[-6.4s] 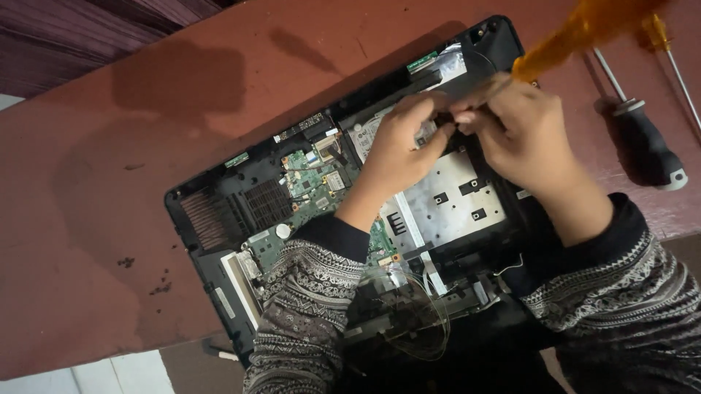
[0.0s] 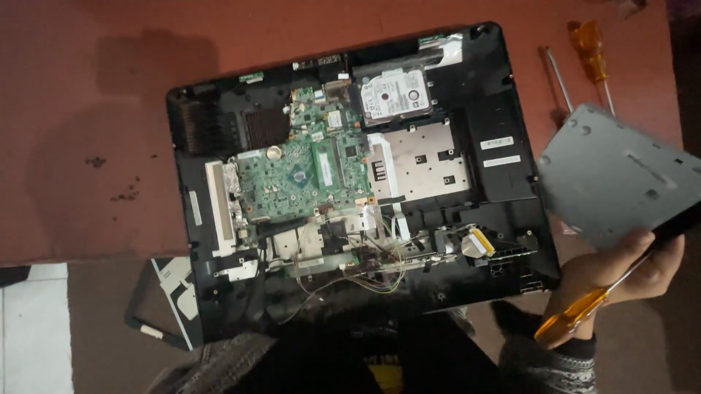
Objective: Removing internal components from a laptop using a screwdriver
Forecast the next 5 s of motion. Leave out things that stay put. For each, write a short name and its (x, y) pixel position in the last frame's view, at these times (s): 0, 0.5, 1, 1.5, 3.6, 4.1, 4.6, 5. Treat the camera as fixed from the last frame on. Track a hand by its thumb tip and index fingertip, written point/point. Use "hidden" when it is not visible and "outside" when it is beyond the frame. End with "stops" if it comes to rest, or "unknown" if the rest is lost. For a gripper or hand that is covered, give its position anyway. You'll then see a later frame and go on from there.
long orange-handled screwdriver: (597, 298) (616, 335) (630, 336) (623, 303) (593, 216) (592, 200) (590, 188) (593, 175)
silver optical drive: (622, 177) (632, 223) (651, 216) (623, 190) (423, 162) stops
right hand: (649, 228)/(666, 209) (650, 269)/(648, 249) (672, 279)/(699, 275) (651, 244)/(665, 242) (555, 172)/(533, 175) (530, 161)/(503, 156) (523, 156)/(502, 156) (523, 162)/(501, 145)

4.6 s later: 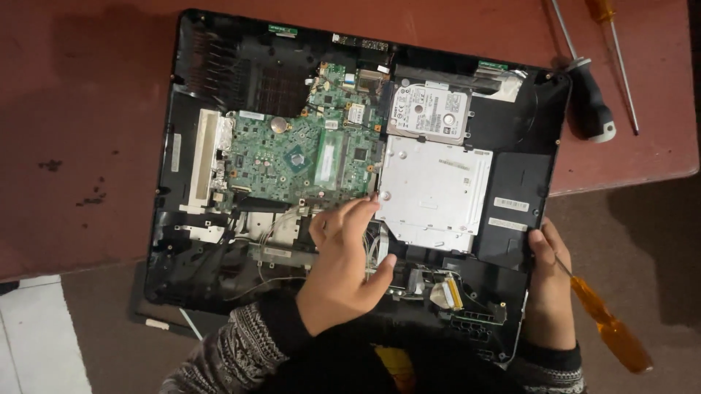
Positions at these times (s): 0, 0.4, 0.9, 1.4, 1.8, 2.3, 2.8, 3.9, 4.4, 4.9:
long orange-handled screwdriver: (583, 290) (591, 274) (602, 292) (385, 191) (133, 74) (88, 62) (166, 158) (537, 266) (515, 229) (506, 234)
open black laptop chassis: (353, 188) (355, 188) (361, 190) (395, 167) (397, 184) (395, 182) (393, 175) (367, 188) stops
small black screw: hidden hidden hidden hidden hidden (16, 88) (88, 138) (359, 156) (367, 144) (367, 143)
left hand: (392, 258)/(377, 208) (362, 249)/(356, 221) (188, 241)/(147, 221) (178, 263)/(177, 252) (177, 270)/(186, 247) (175, 270)/(195, 243) (160, 264)/(161, 232) (349, 155)/(362, 148) (356, 140)/(365, 137) (362, 142)/(372, 142)
right hand: (532, 231)/(511, 217) (529, 233)/(514, 202) (538, 238)/(519, 227) unknown

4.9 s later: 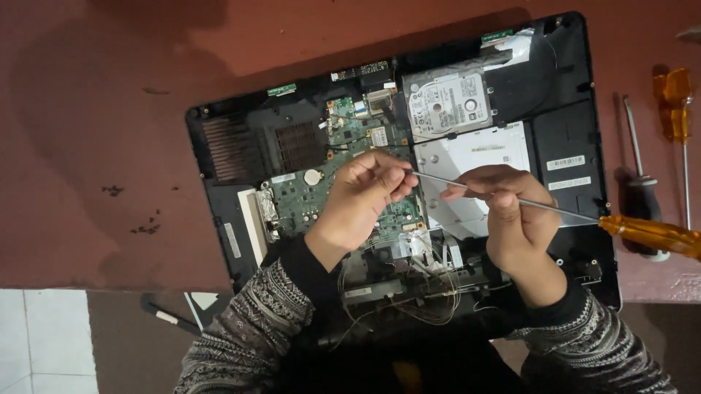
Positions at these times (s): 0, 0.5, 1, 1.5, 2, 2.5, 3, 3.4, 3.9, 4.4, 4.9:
long orange-handled screwdriver: (600, 222) (606, 211) (573, 169) (549, 191) (563, 166) (563, 166) (555, 182) (554, 183) (542, 169) (526, 157) (484, 150)
small black screw: (410, 172) (415, 174) (417, 183) (416, 189) (410, 189) (412, 190) (412, 189) (412, 189) (413, 188) hidden hidden
left hand: (401, 170)/(409, 165) (410, 179)/(417, 171) (386, 191)/(412, 185) (393, 190)/(407, 183) (403, 192)/(405, 187) (406, 197)/(406, 188) (409, 195)/(402, 188) (409, 192)/(403, 188) (392, 185)/(402, 191) (405, 192)/(403, 185) (415, 191)/(413, 186)
right hand: (508, 191)/(471, 186) (520, 190)/(483, 184) (486, 169)/(464, 181) (464, 182)/(453, 191) (484, 164)/(461, 180) (481, 167)/(462, 184) (470, 176)/(456, 186) (468, 178)/(454, 188) (455, 176)/(451, 187) (427, 175)/(455, 197) (422, 187)/(430, 190)

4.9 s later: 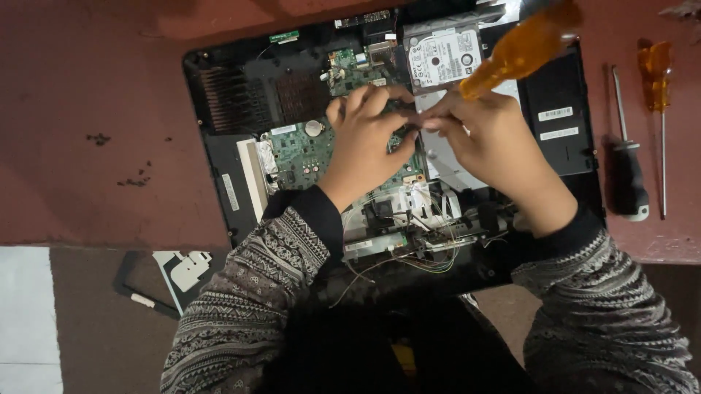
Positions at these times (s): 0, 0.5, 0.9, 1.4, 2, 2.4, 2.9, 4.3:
long orange-handled screwdriver: (487, 74) (496, 90) (489, 98) (481, 93) (495, 140) (487, 136) (500, 112) (652, 137)
left hand: (416, 134)/(414, 128) (415, 133)/(422, 129) (420, 135)/(423, 128) (424, 135)/(420, 127) (422, 137)/(427, 135) (420, 134)/(424, 134) (392, 115)/(415, 108) (338, 193)/(352, 180)
right hand: (427, 120)/(434, 121) (436, 123)/(431, 113) (420, 131)/(445, 112) (430, 118)/(441, 116) (579, 191)/(515, 133) (572, 177)/(525, 125) (532, 111)/(523, 127) (668, 173)/(676, 154)

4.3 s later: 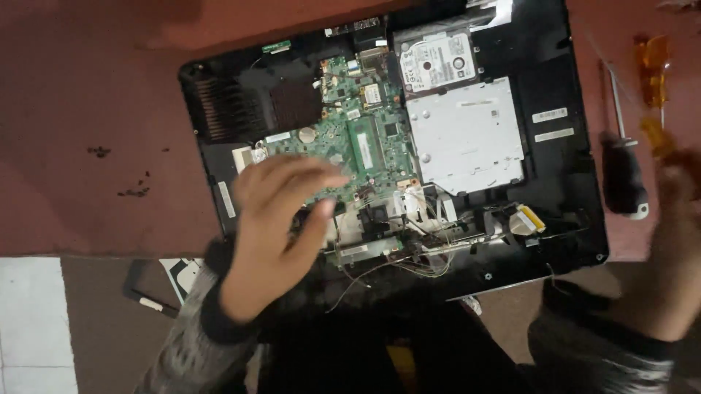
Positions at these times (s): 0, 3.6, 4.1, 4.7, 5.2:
long orange-handled screwdriver: (655, 134) hidden (589, 135) stops
metal motherboard shield plate: (182, 273) outside (327, 151) (322, 141) (323, 141)
left hand: (329, 196)/(344, 183) (114, 339)/(94, 354) (345, 183)/(334, 126) (331, 177)/(325, 137) (333, 176)/(325, 137)

